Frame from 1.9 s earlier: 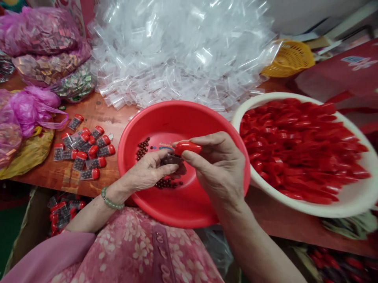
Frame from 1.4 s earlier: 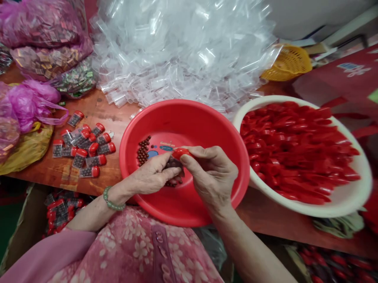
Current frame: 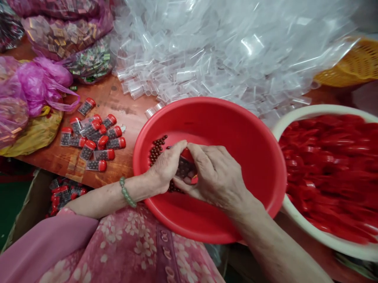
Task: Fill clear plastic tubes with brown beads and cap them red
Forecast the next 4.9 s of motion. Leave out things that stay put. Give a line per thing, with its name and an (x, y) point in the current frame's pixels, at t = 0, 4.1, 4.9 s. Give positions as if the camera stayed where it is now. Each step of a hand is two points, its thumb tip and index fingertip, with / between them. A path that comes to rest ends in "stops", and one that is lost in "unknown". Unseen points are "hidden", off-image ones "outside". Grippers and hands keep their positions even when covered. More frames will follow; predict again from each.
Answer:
clear plastic tube: (185, 168) outside (206, 245)
red plastic cap: (188, 154) outside (218, 226)
left hand: (186, 143)/(193, 159) (279, 250)/(259, 258) (207, 214)/(209, 241)
right hand: (171, 172)/(180, 144) (232, 261)/(341, 262) (173, 224)/(219, 199)

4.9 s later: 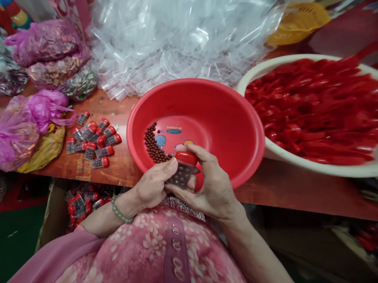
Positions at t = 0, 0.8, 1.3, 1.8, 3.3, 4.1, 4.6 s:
clear plastic tube: (182, 175) (162, 175) (98, 158) (84, 142) stops
red plastic cap: (187, 159) (169, 164) (109, 152) (89, 139) stops
red plastic basin: (195, 136) (195, 136) (195, 136) (195, 136) (178, 135) (189, 109) (193, 111)
clear plastic tube: hidden hidden hidden hidden hidden (198, 149) (192, 159)
left hand: (181, 156)/(194, 182) (166, 151)/(173, 170) (107, 150)/(114, 158) (94, 141)/(82, 133) (143, 132)/(144, 118) (142, 134)/(140, 113) (150, 130)/(150, 110)
right hand: (165, 181)/(185, 142) (156, 180)/(162, 153) (165, 179)/(159, 149) (179, 152)/(179, 149) unknown

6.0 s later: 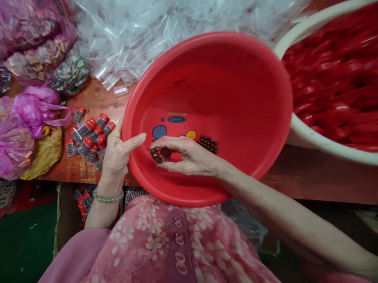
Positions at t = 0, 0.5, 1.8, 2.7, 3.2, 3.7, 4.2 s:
red plastic basin: (207, 119) (193, 136) stops
clear plastic tube: (160, 155) (178, 141) (176, 132) (163, 136) (164, 133) (173, 141) (173, 124)
left hand: (150, 134)/(138, 114) (168, 145)/(163, 114) (187, 142)/(185, 133) (187, 138)/(185, 131) (188, 131)/(179, 126) (207, 147)/(200, 139) (183, 144)/(189, 108)
right hand: (159, 164)/(149, 156) (175, 152)/(163, 140) (209, 132)/(218, 128) (173, 136)/(169, 133) (172, 142)/(170, 117) (172, 171)/(159, 120) (191, 158)/(186, 153)

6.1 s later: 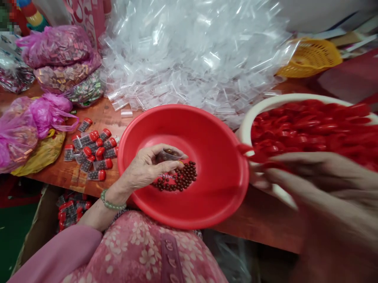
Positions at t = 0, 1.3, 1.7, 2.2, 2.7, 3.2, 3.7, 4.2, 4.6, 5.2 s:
clear plastic tube: (169, 156) (163, 156) (164, 162) (162, 160) (159, 156) (170, 162) (166, 159) (163, 158) (162, 163) (173, 149)
red plastic cap: (260, 159) (179, 155) (183, 146) (171, 149) (188, 147) (199, 150) (171, 151) (168, 149) (165, 151) (179, 136)
left hand: (184, 163)/(184, 157) (176, 160)/(179, 152) (170, 172)/(182, 151) (170, 170)/(176, 165) (169, 167)/(178, 152) (179, 168)/(186, 160) (183, 168)/(183, 165) (173, 161)/(171, 167) (176, 157)/(173, 167) (155, 141)/(165, 146)
right hand: (252, 170)/(255, 162) (178, 161)/(178, 140) (183, 148)/(181, 138) (176, 154)/(168, 148) (189, 149)/(190, 137) (199, 154)/(201, 140) (175, 156)/(170, 148) (158, 170)/(163, 141) (158, 166)/(163, 144) (164, 156)/(173, 128)

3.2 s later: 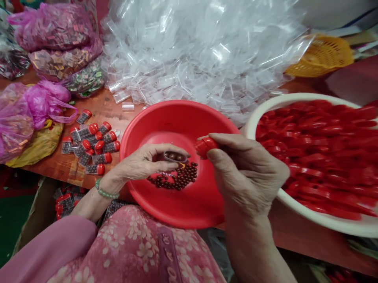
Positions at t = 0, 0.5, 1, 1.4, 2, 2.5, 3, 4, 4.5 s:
clear plastic tube: (174, 158) (169, 154) (165, 153) (165, 158) (177, 144) (165, 157) (150, 165) hidden hidden
red plastic cap: (206, 146) (176, 146) (171, 144) (168, 146) (185, 131) (170, 143) (151, 150) hidden hidden
clear plastic tube: hidden hidden hidden hidden hidden hidden hidden (126, 103) (161, 133)
left hand: (183, 165)/(190, 156) (188, 164)/(186, 161) (178, 157)/(174, 163) (180, 153)/(176, 163) (158, 135)/(168, 141) (164, 129)/(181, 152) (148, 138)/(157, 163) (131, 108)/(134, 106) (168, 140)/(159, 105)
right hand: (206, 150)/(209, 136) (179, 151)/(175, 143) (159, 165)/(167, 135) (159, 161)/(167, 139) (166, 151)/(179, 122) (156, 161)/(162, 135) (140, 170)/(137, 140) (179, 165)/(176, 155) (166, 139)/(157, 122)

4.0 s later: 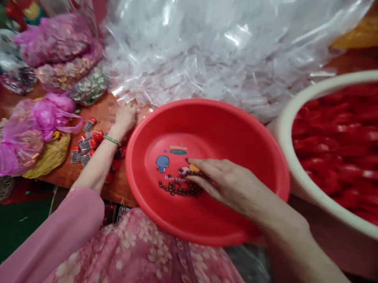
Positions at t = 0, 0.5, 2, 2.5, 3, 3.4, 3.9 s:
clear plastic tube: (131, 108) (171, 143) (189, 184) (184, 176) (186, 162) (187, 160) (189, 160)
left hand: (137, 113)/(140, 111) (179, 152)/(166, 113) (180, 196)/(185, 196) unknown
right hand: (194, 176)/(190, 164) (177, 151)/(165, 132) (193, 184)/(189, 191) (185, 183)/(180, 178) (181, 173)/(174, 164) (191, 169)/(174, 150) (184, 194)/(193, 139)

